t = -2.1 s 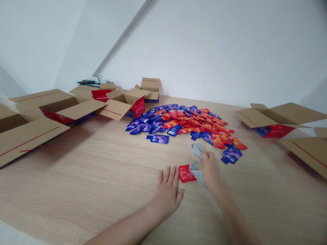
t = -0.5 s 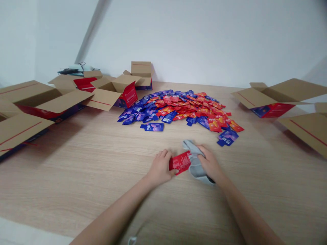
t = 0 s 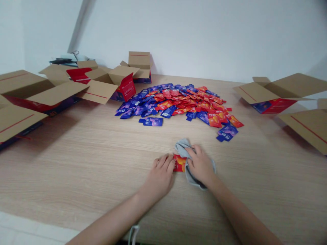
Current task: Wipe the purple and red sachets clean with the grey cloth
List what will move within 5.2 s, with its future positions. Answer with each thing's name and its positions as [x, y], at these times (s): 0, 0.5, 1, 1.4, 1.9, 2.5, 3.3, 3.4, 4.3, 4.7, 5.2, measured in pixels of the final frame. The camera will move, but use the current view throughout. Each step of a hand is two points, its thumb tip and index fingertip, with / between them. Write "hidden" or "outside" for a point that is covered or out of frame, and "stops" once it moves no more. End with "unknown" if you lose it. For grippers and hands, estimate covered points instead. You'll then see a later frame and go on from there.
grey cloth: [193, 162] [174, 162] [201, 154] [192, 160] [176, 158] [176, 154] [189, 149] [202, 150] [204, 147] [185, 146] [188, 150]
red sachet: [181, 163] [182, 162] [183, 161] [179, 161] [183, 161] [188, 161] [181, 161] [184, 160] [186, 160] [192, 162] [208, 165]
left hand: [173, 173]/[176, 162] [174, 186]/[173, 168] [171, 181]/[173, 162] [168, 179]/[172, 161] [169, 179]/[171, 163] [170, 177]/[171, 162] [172, 176]/[173, 160] [172, 176]/[174, 160] [172, 177]/[173, 161] [172, 177]/[175, 162] [180, 178]/[183, 161]
right hand: [190, 159]/[185, 151] [169, 162]/[163, 152] [203, 151]/[195, 140] [187, 163]/[183, 153] [172, 157]/[166, 148] [174, 152]/[169, 142] [186, 151]/[182, 142] [200, 151]/[197, 141] [203, 141]/[199, 132] [182, 150]/[179, 140] [189, 150]/[185, 139]

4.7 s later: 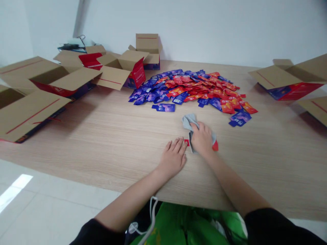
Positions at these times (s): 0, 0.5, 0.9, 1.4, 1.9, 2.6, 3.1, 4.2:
grey cloth: [196, 131] [199, 134] [215, 138] [195, 135] [210, 141] [206, 138] [215, 150] [208, 151]
red sachet: [202, 144] [218, 147] [209, 143] [188, 143] [193, 143] stops
left hand: [185, 156]/[187, 144] [192, 156]/[195, 143] [192, 157]/[194, 143] [190, 153]/[190, 139] [190, 154]/[188, 143] [188, 155]/[185, 142] stops
right hand: [193, 133]/[190, 125] [200, 134]/[196, 124] [220, 135]/[216, 126] [197, 134]/[191, 126] [206, 133]/[206, 120] [204, 137]/[202, 126] [219, 140]/[215, 132] [200, 141]/[204, 136]

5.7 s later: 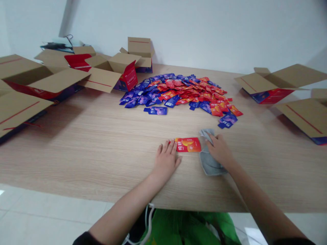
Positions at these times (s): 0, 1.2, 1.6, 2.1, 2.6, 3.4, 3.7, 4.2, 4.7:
grey cloth: [211, 154] [209, 155] [186, 156] [213, 151] [203, 158] [201, 153] [198, 147] [206, 148] [203, 152]
right hand: [209, 139]/[208, 133] [206, 145]/[202, 137] [184, 148]/[177, 139] [213, 140]/[211, 133] [201, 147]/[196, 139] [200, 144]/[197, 137] [197, 136]/[193, 128] [205, 139]/[201, 133] [203, 138]/[198, 129]

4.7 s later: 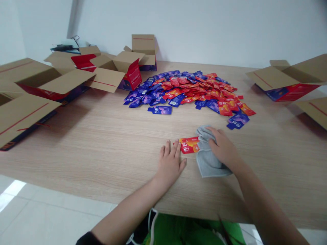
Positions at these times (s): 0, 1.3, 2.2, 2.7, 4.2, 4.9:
grey cloth: [209, 154] [214, 153] [196, 152] [211, 157] [198, 153] [219, 164]
right hand: [209, 139]/[204, 129] [209, 141]/[203, 135] [193, 146]/[186, 137] [209, 144]/[202, 135] [189, 149]/[185, 140] [212, 151]/[205, 143]

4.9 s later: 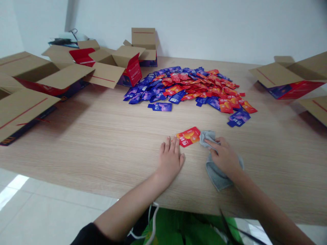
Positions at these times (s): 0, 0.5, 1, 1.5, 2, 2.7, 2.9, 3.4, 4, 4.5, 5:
grey cloth: [219, 161] [206, 146] [207, 150] [211, 156] [199, 153] [216, 154] [207, 148] [218, 154] [227, 155] [219, 151] [218, 157]
red sachet: [189, 137] [189, 139] [190, 139] [190, 137] [191, 145] [195, 143] [194, 143] [196, 141] [196, 142] [197, 134] [189, 135]
left hand: [183, 154]/[179, 140] [182, 154]/[178, 139] [183, 155]/[180, 140] [182, 154]/[181, 140] [183, 155]/[184, 142] [184, 155]/[184, 141] [184, 155]/[184, 142] [183, 155]/[185, 142] [187, 149]/[185, 142] [187, 141]/[189, 138] [177, 150]/[182, 140]
right hand: [212, 148]/[205, 140] [201, 138]/[196, 131] [203, 143]/[196, 133] [205, 150]/[194, 139] [198, 144]/[190, 135] [208, 142]/[206, 133] [206, 138]/[200, 127] [216, 141]/[211, 132] [225, 139]/[219, 133] [222, 138]/[218, 131] [209, 136]/[202, 131]

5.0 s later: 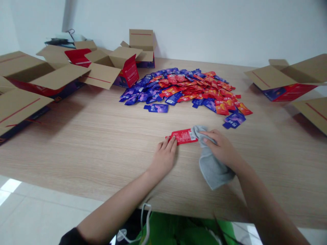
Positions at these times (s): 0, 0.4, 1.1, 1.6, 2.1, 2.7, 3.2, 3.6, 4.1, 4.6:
grey cloth: [213, 159] [189, 146] [196, 144] [186, 152] [199, 149] [208, 147] [211, 153] [186, 149] [214, 149] [191, 157]
red sachet: [184, 136] [181, 137] [185, 138] [187, 138] [189, 143] [190, 143] [192, 143] [193, 141] stops
left hand: [172, 152]/[177, 142] [172, 152]/[174, 139] [175, 154]/[175, 140] [176, 153]/[174, 140] [178, 155]/[178, 143] stops
right hand: [204, 138]/[197, 132] [187, 140]/[180, 131] [196, 141]/[189, 131] [185, 145]/[176, 136] [200, 141]/[191, 132] [208, 136]/[199, 130] [211, 146]/[205, 136] [179, 147]/[177, 136] [215, 143]/[210, 135] [182, 146]/[181, 137]

